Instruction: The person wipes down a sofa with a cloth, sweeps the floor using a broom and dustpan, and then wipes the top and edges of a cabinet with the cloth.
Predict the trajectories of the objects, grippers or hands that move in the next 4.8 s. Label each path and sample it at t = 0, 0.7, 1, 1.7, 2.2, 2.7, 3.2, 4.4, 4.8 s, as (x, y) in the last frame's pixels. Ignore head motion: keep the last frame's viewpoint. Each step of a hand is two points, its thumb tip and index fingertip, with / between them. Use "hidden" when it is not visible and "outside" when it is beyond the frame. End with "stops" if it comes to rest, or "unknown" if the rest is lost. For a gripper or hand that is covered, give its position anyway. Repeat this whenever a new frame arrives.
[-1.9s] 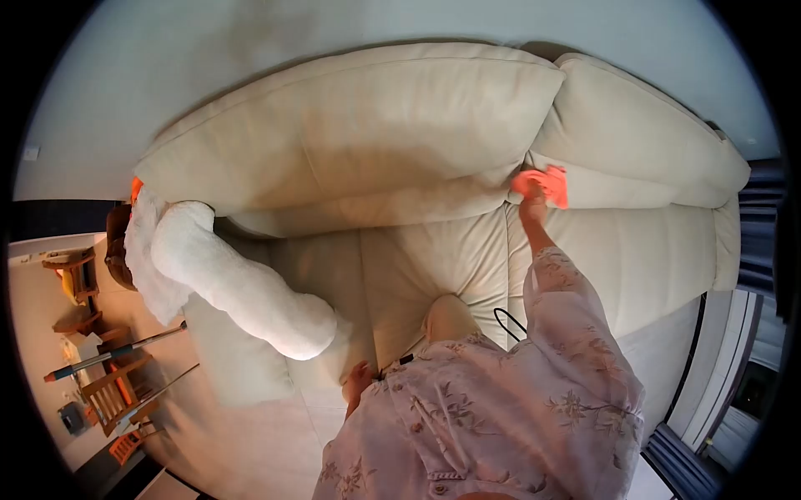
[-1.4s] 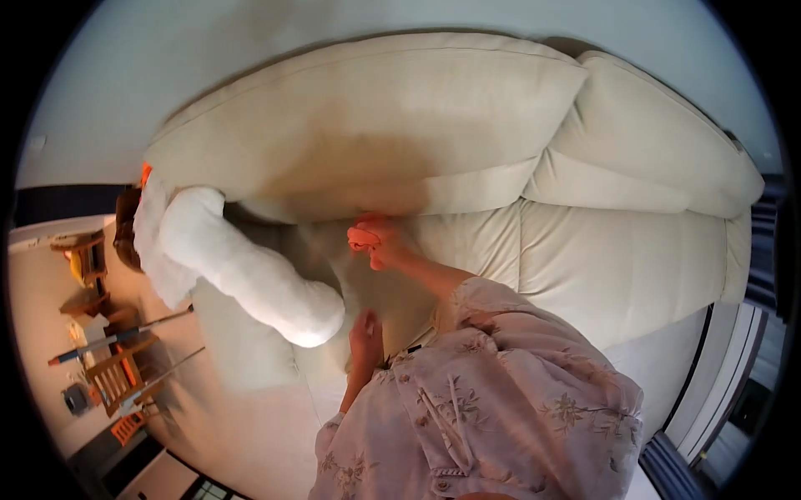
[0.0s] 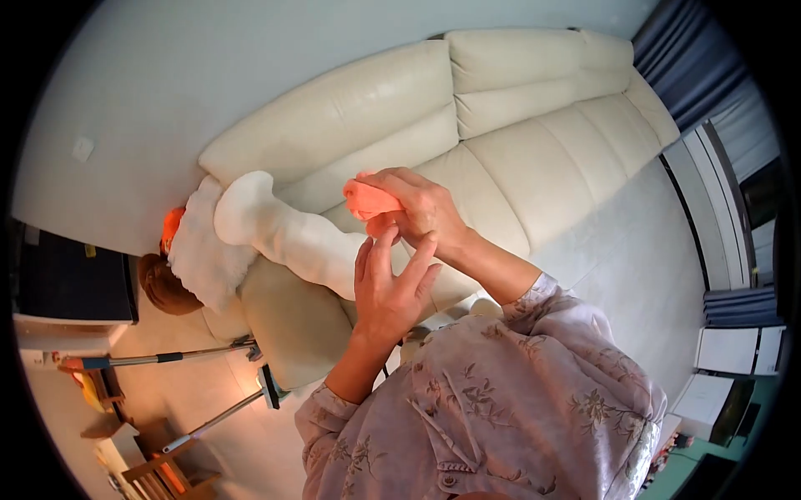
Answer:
orange cloth: (370, 200) (564, 250) (590, 272) (531, 302) (514, 280) (560, 265) (537, 265) (584, 200) (497, 173)
left hand: (434, 265)/(428, 233) (592, 307)/(600, 279) (604, 334)/(617, 311) (544, 373)/(560, 353) (485, 357)/(489, 341) (483, 365)/(479, 355) (464, 379)/(458, 371) (488, 355)/(484, 356) (488, 346)/(483, 347)
right hand: (384, 206)/(370, 177) (565, 255)/(572, 232) (595, 270)/(597, 257) (543, 299)/(542, 282) (525, 275)/(518, 262) (562, 258)/(558, 253) (546, 257)/(541, 253) (578, 206)/(576, 207) (515, 184)/(509, 180)

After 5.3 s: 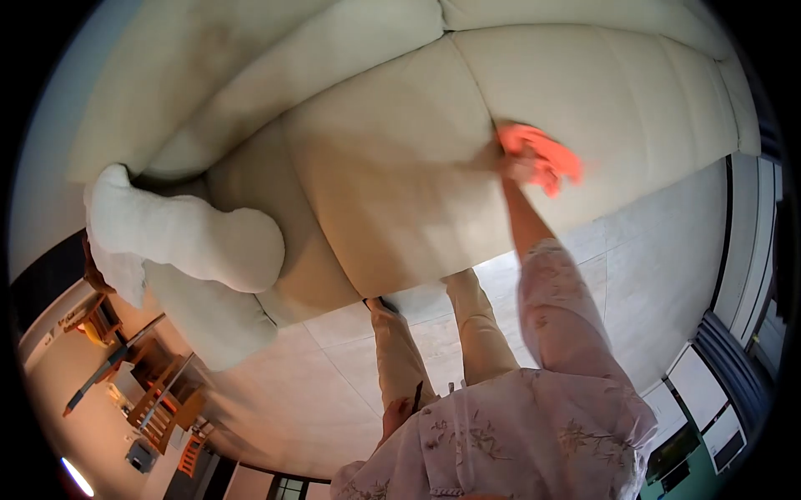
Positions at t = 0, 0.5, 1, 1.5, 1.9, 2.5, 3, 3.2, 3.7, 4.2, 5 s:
orange cloth: (541, 155) (451, 133) (292, 186) (496, 209) (392, 246) (333, 264) (461, 250) (388, 265) (342, 260) (274, 297) (236, 300)
left hand: (408, 405)/(406, 399) (385, 394)/(383, 388) (379, 392)/(378, 387) (368, 396)/(367, 391) (353, 397)/(352, 391) (364, 414)/(363, 408) (342, 421)/(342, 415) (329, 421)/(329, 416) (282, 410)/(282, 401) (197, 358)/(181, 350) (207, 339)/(185, 323)
right hand: (506, 150)/(516, 145) (482, 153)/(476, 144) (320, 192)/(315, 177) (465, 203)/(473, 197) (418, 263)/(411, 258) (339, 299)/(335, 289) (462, 260)/(464, 252) (348, 259)/(352, 256) (353, 276)/(362, 265) (257, 305)/(257, 300) (242, 312)/(235, 300)

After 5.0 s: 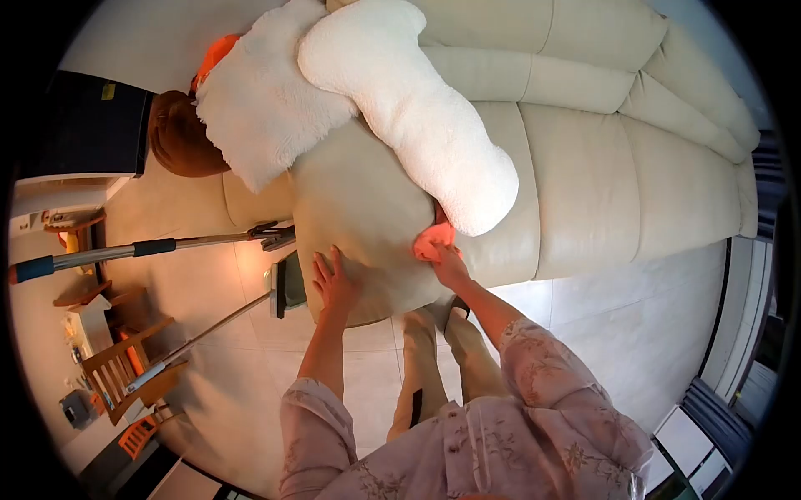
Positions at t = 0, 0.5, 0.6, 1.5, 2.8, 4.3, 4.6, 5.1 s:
orange cloth: (433, 239) (457, 262) (457, 262) (491, 253) (354, 148) (304, 220) (346, 275) (416, 280)
long white plush pillow: (411, 110) (411, 110) (412, 107) (560, 89) stops
left hand: (361, 278)/(333, 245) (391, 144)/(368, 138) (397, 125)/(380, 125) (496, 99)/(476, 69) (354, 223)/(329, 202) (291, 291)/(284, 281) (300, 286)/(290, 278) (315, 279)/(302, 268)
right hand: (436, 256)/(431, 240) (460, 282)/(461, 285) (460, 286)/(460, 285) (508, 255)/(504, 246) (361, 191)/(349, 176) (313, 260)/(301, 248) (376, 291)/(363, 281) (396, 307)/(399, 296)

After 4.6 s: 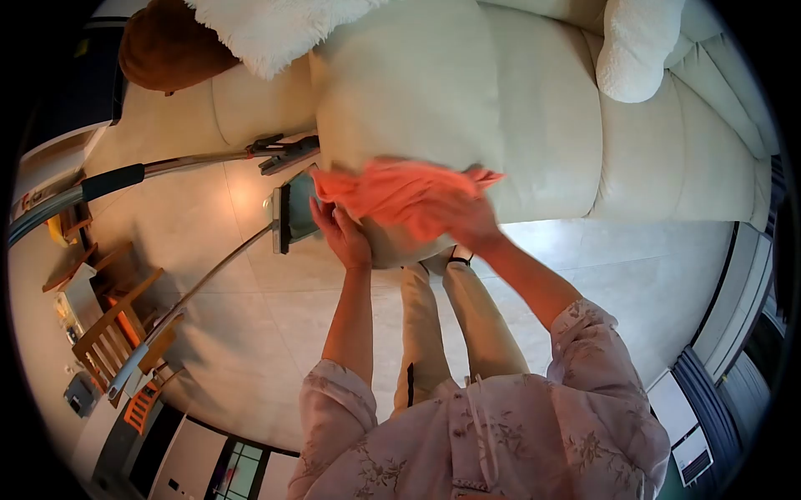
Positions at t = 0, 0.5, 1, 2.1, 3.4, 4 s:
orange cloth: (400, 194) (491, 204) (484, 196) (482, 198) (484, 222) (423, 245)
left hand: (331, 211)/(312, 201) (355, 200)/(332, 186) (355, 199)/(333, 187) (368, 183)/(339, 161) (386, 180)/(366, 144) (304, 379)/(291, 357)
right hand: (442, 217)/(428, 201) (462, 239)/(468, 223) (472, 237)/(472, 225) (468, 244)/(474, 226) (449, 240)/(461, 228) (382, 278)/(381, 260)

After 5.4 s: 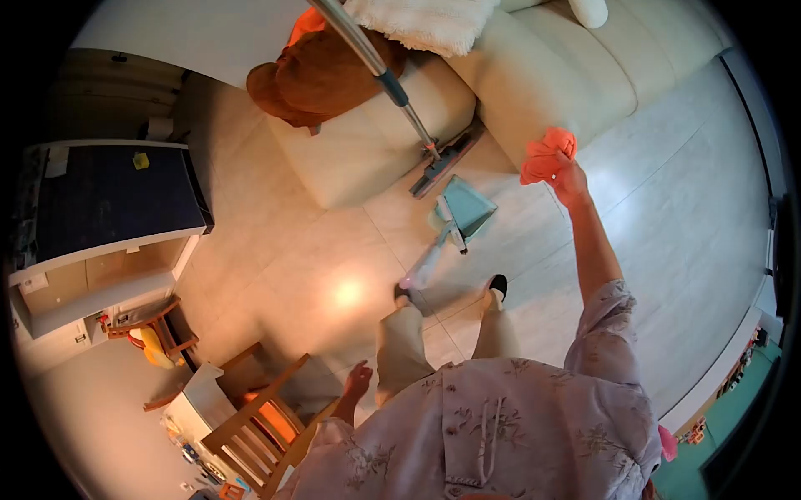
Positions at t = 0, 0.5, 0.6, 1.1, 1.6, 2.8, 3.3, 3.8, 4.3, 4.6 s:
orange cloth: (548, 156) (381, 139) (340, 148) (350, 144) (386, 122) (400, 84) (440, 101) (423, 67) (427, 106) (442, 112)
brown plush cushion: (323, 79) (323, 79) (323, 79) (323, 79) (325, 59) (301, 31) (307, 31) (314, 31) stops
left hand: (372, 371)/(365, 361) (230, 231)/(228, 221) (223, 192)/(220, 177) (359, 111)/(365, 99) (345, 74)/(349, 76) (314, 38)/(320, 21) (318, 42)/(323, 25) (320, 40)/(325, 24) stops
right hand: (556, 150)/(551, 142) (366, 135)/(381, 132) (318, 155)/(338, 151) (339, 149)/(343, 151) (394, 114)/(418, 108) (402, 53)/(401, 45) (437, 71)/(444, 67) (416, 51)/(422, 46) (433, 103)/(437, 93) (445, 112)/(453, 105)

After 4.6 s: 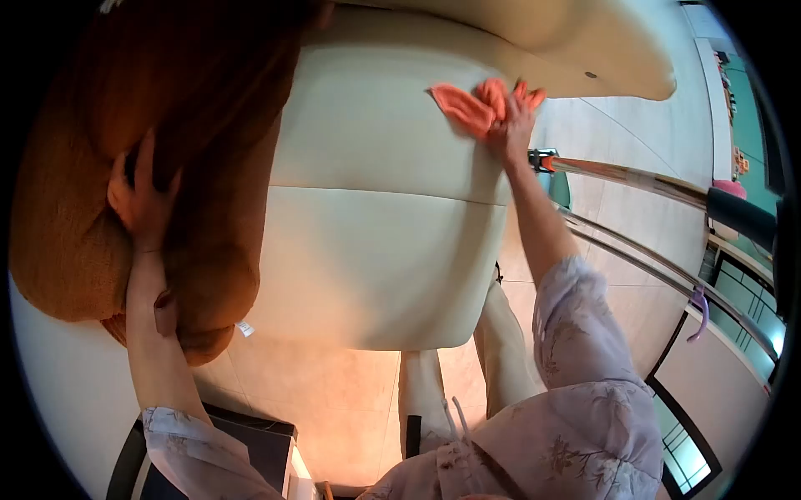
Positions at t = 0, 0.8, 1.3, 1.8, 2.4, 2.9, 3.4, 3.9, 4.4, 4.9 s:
orange cloth: (479, 107) (480, 236) (348, 212) (348, 212) (336, 212) (468, 233) (463, 235) (279, 243) (353, 294) (465, 277)
brown plush cushion: (156, 175) (155, 178) (149, 173) (160, 174) (159, 174) (151, 172) (130, 242) (136, 287) (138, 312) (160, 290)
left hand: (173, 166)/(150, 134) (172, 166)/(151, 135) (170, 176)/(149, 144) (179, 178)/(157, 150) (173, 181)/(154, 149) (199, 172)/(177, 134) (192, 305)/(191, 250) (172, 278)/(175, 235) (184, 282)/(187, 237) (226, 292)/(230, 249)
right hand: (495, 106)/(502, 88) (478, 252)/(479, 233) (416, 229)/(421, 193) (414, 218)/(430, 170) (310, 249)/(301, 210) (459, 215)/(500, 190) (465, 221)/(482, 204) (252, 266)/(245, 249) (323, 306)/(323, 292) (442, 297)/(445, 284)

